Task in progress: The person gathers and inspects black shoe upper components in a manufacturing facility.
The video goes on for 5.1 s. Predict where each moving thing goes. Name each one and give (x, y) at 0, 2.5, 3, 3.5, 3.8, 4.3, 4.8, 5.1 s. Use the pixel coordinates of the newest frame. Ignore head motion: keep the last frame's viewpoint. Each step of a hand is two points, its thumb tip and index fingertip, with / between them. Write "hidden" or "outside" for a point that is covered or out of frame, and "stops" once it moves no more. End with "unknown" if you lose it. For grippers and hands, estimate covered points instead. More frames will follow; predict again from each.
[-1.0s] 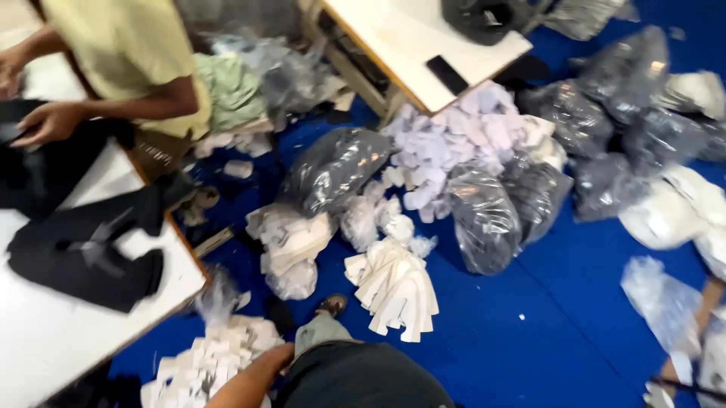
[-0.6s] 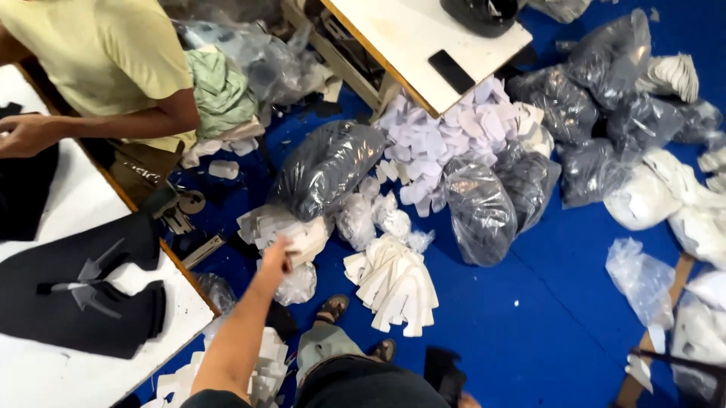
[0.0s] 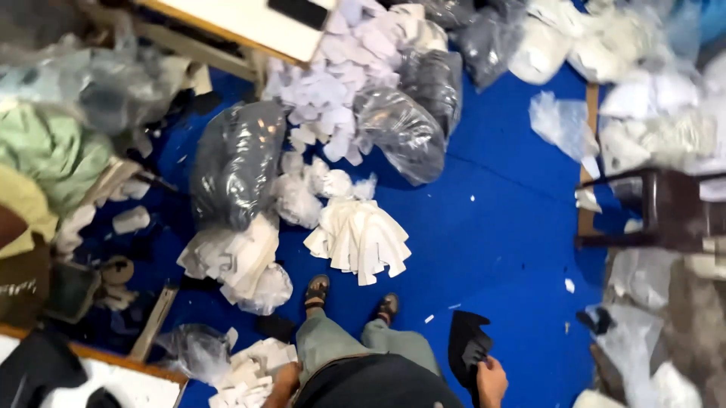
black shoe upper with grey trim: (468, 349) (667, 60) outside outside outside outside outside outside
left hand: (302, 372)/(306, 369) (557, 72)/(549, 76) outside unknown
right hand: (481, 360)/(488, 353) (676, 62)/(672, 67) unknown

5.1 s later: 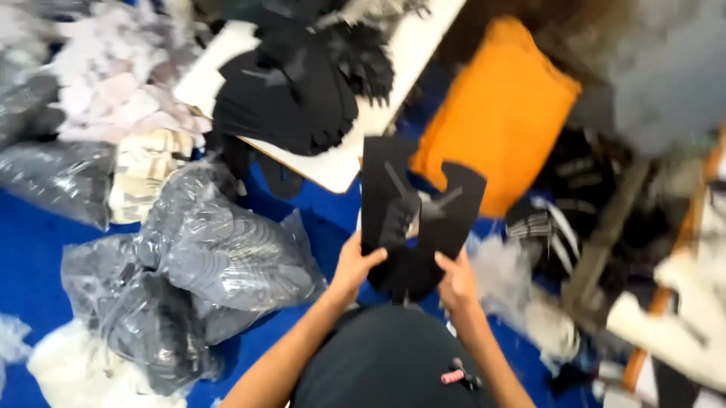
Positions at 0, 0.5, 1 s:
black shoe upper with grey trim: (415, 227) (401, 198) (366, 173)
left hand: (384, 253)/(381, 232) (388, 232)/(376, 215) (352, 201)/(340, 187)
right hand: (434, 257)/(443, 230) (436, 219)/(431, 189) (399, 192)/(393, 169)

